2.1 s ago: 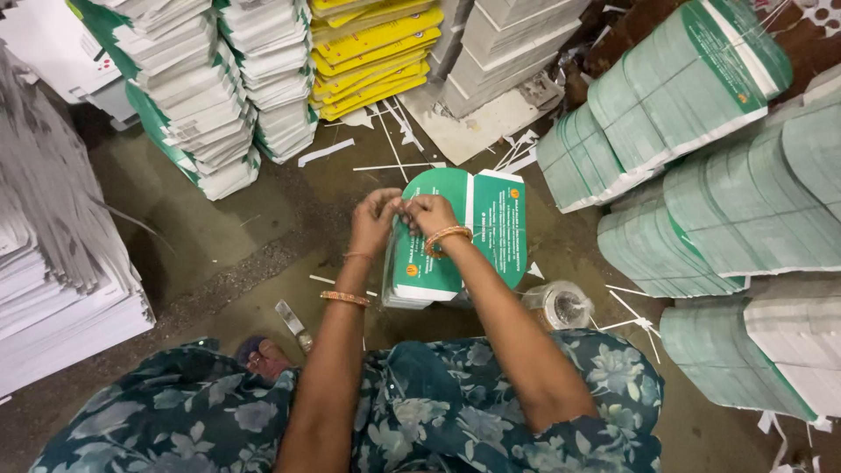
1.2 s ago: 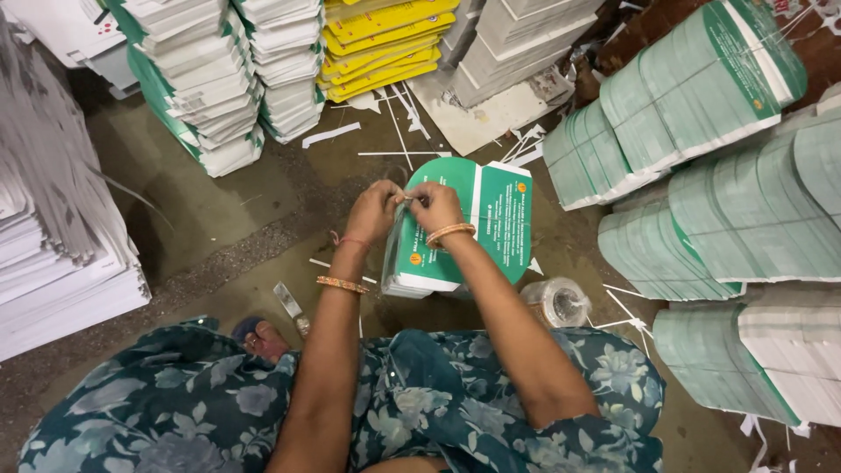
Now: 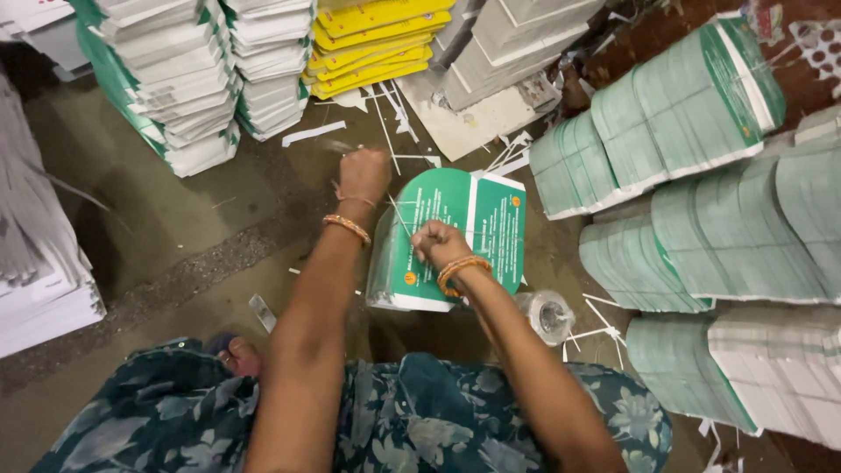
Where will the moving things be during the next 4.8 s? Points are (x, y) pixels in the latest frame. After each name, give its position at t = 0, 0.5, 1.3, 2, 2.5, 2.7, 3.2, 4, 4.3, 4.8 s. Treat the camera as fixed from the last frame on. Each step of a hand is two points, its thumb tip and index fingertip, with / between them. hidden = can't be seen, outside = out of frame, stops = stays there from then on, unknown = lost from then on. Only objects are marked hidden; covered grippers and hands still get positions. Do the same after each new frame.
stack of green printed die-cut cards: (453, 239) (453, 239) (446, 241) (442, 238) (444, 242) (447, 243) (449, 245) (441, 250) (439, 257) (452, 262)
thin white tying string: (401, 217) (459, 215) (442, 240) (446, 223) (438, 224) (439, 229) (444, 237) (402, 225) (419, 241) (404, 252)
left hand: (382, 158)/(383, 164) (370, 157)/(359, 159) (420, 320)/(375, 260) (412, 270)/(387, 237) (410, 264)/(390, 237) (405, 260)/(390, 237) (405, 264)/(376, 239) (467, 333)/(480, 287) (471, 340)/(481, 280) (469, 342)/(497, 279)
right hand: (416, 240)/(416, 243) (510, 247)/(521, 240) (459, 229)/(467, 227) (465, 213)/(469, 217) (459, 217)/(469, 224) (461, 216)/(466, 219) (492, 203)/(512, 197) (396, 203)/(396, 194) (407, 205)/(403, 206) (403, 219)/(409, 239)

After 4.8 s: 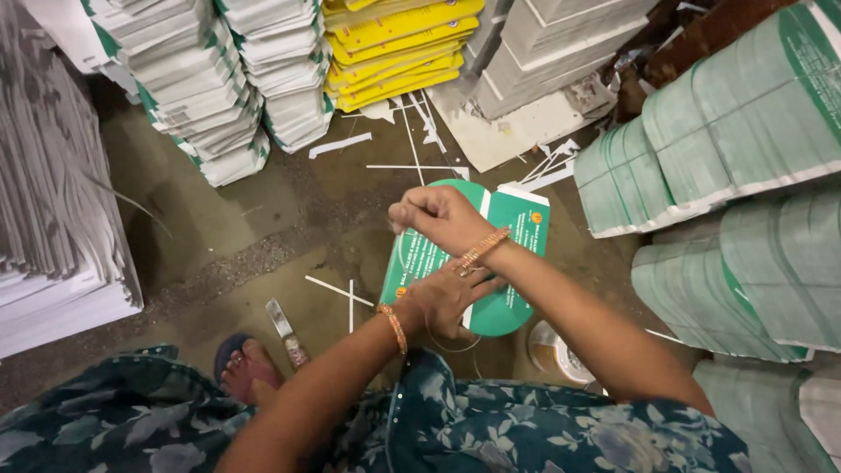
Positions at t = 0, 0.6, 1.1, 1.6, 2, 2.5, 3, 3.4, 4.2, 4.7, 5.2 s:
stack of green printed die-cut cards: (467, 259) (467, 261) (463, 259) (463, 254) (465, 250) (461, 247) (465, 243) (461, 241) (460, 248) (464, 243) (465, 243)
thin white tying string: (401, 243) (425, 238) (405, 218) (402, 222) (404, 225) (405, 223) (435, 230) (451, 230) (488, 217) (465, 225) (465, 224)
left hand: (472, 341)/(505, 277) (469, 344)/(500, 277) (477, 295)/(458, 240) (468, 328)/(470, 272) (477, 304)/(464, 252) (476, 291)/(472, 249) (471, 283)/(471, 254) (468, 283)/(473, 247) (466, 282)/(474, 247) (412, 270)/(366, 239) (423, 303)/(382, 266)
right hand: (395, 208)/(404, 229) (444, 231)/(451, 248) (401, 186)/(410, 207) (393, 188)/(411, 206) (392, 195)/(411, 212) (403, 197)/(412, 214) (450, 223)/(451, 232) (481, 210)/(486, 221) (517, 190)/(517, 198) (524, 237)/(530, 253) (514, 239)/(521, 258)

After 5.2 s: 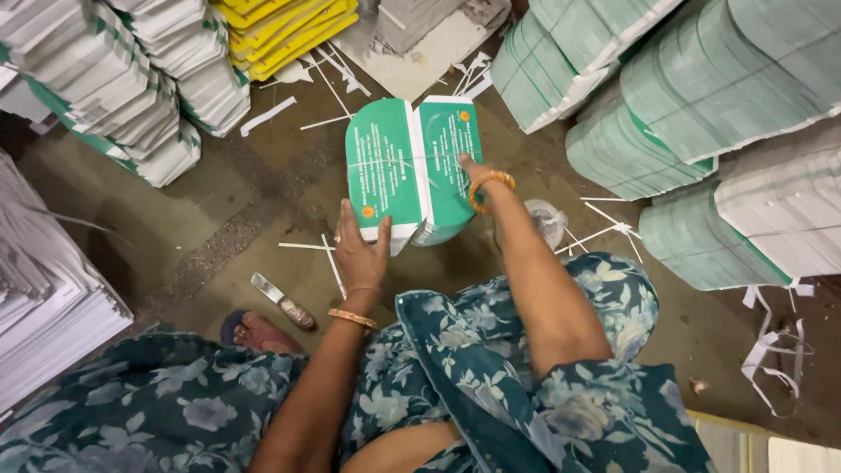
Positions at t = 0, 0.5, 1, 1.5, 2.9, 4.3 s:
stack of green printed die-cut cards: (414, 168) (419, 165) (414, 168) (414, 162) (425, 167) (408, 147)
thin white tying string: (414, 159) (403, 157) (393, 162) (395, 158) (434, 142) (397, 147)
left hand: (388, 224)/(341, 202) (394, 236)/(350, 202) (391, 238)/(350, 202) (391, 233)/(347, 198) (466, 230)/(470, 221) (457, 146)/(452, 150)
right hand: (459, 156)/(472, 175) (397, 107)/(401, 82) (392, 102)/(396, 101) (395, 104)/(398, 93) (476, 129)/(481, 136) (381, 61)/(391, 58)

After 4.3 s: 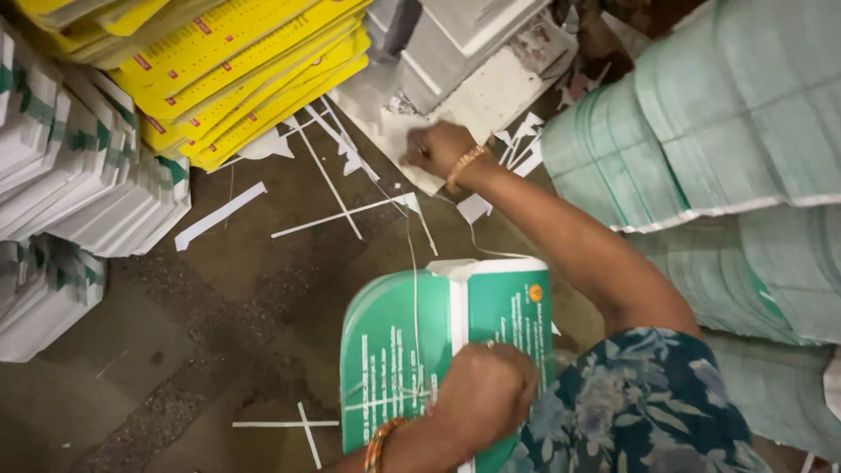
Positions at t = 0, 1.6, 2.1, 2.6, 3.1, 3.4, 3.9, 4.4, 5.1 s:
stack of green printed die-cut cards: (447, 361) hidden hidden (396, 339) (442, 386) (473, 379) (497, 352) (489, 347) (478, 311)
thin white tying string: (415, 282) (345, 333) (346, 334) (367, 378) (399, 315) outside (472, 373) (496, 418) outside
right hand: (402, 156)/(416, 150) (428, 220)/(425, 216) (426, 260)/(412, 255) (437, 326)/(429, 322) outside outside outside outside outside

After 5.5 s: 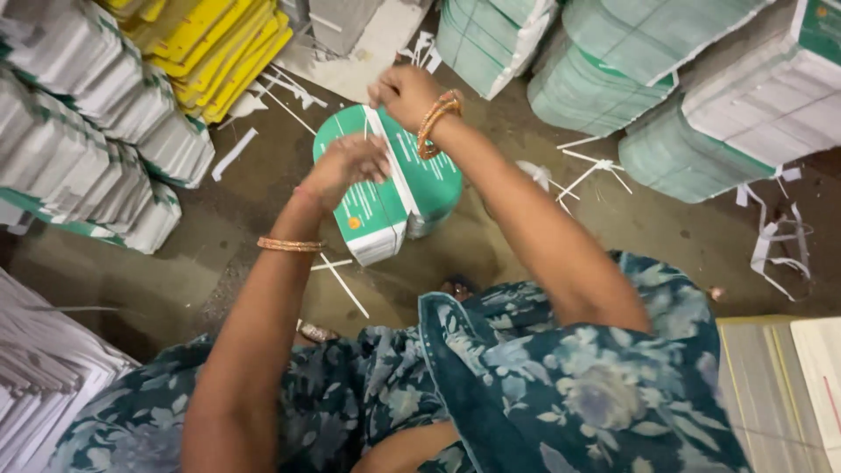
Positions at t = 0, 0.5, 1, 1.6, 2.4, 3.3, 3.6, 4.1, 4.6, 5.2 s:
knife with wrapped handle: (313, 331) hidden hidden (363, 404) (384, 290) (390, 154) (413, 197) (450, 265) stops
thin white tying string: (367, 129) (364, 141) (366, 164) (396, 222) (356, 140) (356, 147) (358, 156) (355, 131) (349, 147) (340, 152)
left hand: (378, 150)/(386, 158) (361, 107)/(361, 93) (366, 135)/(357, 145) (371, 176)/(369, 189) (346, 141)/(345, 155) (340, 146)/(340, 142) (337, 149)/(340, 146) (353, 110)/(358, 122) (335, 157)/(335, 158) (321, 156)/(319, 158)
right hand: (373, 85)/(385, 103) (372, 155)/(362, 163) (372, 157)/(363, 157) (334, 375)/(337, 365) (397, 306)/(392, 303) (402, 169)/(410, 165) (487, 200)/(496, 185) (361, 147)/(361, 146) (361, 118)/(363, 119) (353, 115)/(356, 119)

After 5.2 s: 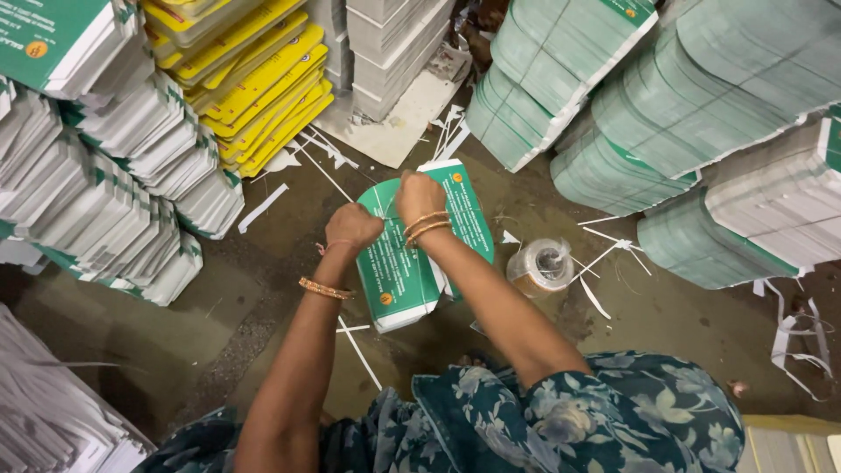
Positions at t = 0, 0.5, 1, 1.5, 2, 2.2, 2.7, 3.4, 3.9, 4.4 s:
thin white tying string: (389, 218) (386, 210) (375, 198) (381, 212) (377, 225) (379, 236) (394, 250) (389, 235) (403, 254) (402, 254)
left hand: (372, 222)/(367, 222) (372, 221)/(365, 226) (361, 199)/(353, 198) (398, 250)/(375, 242) (415, 305)/(397, 269) (413, 299)/(393, 267) (411, 304)/(399, 273) (386, 246)/(383, 242) (397, 239)/(391, 246) (399, 241)/(392, 247)
right hand: (406, 184)/(407, 187) (402, 190)/(404, 192) (385, 195)/(388, 191) (377, 178)/(367, 180) (381, 212)/(366, 219) (389, 233)/(380, 239) (415, 265)/(411, 273) (398, 233)/(391, 229) (416, 251)/(413, 247) (407, 267)/(413, 261)

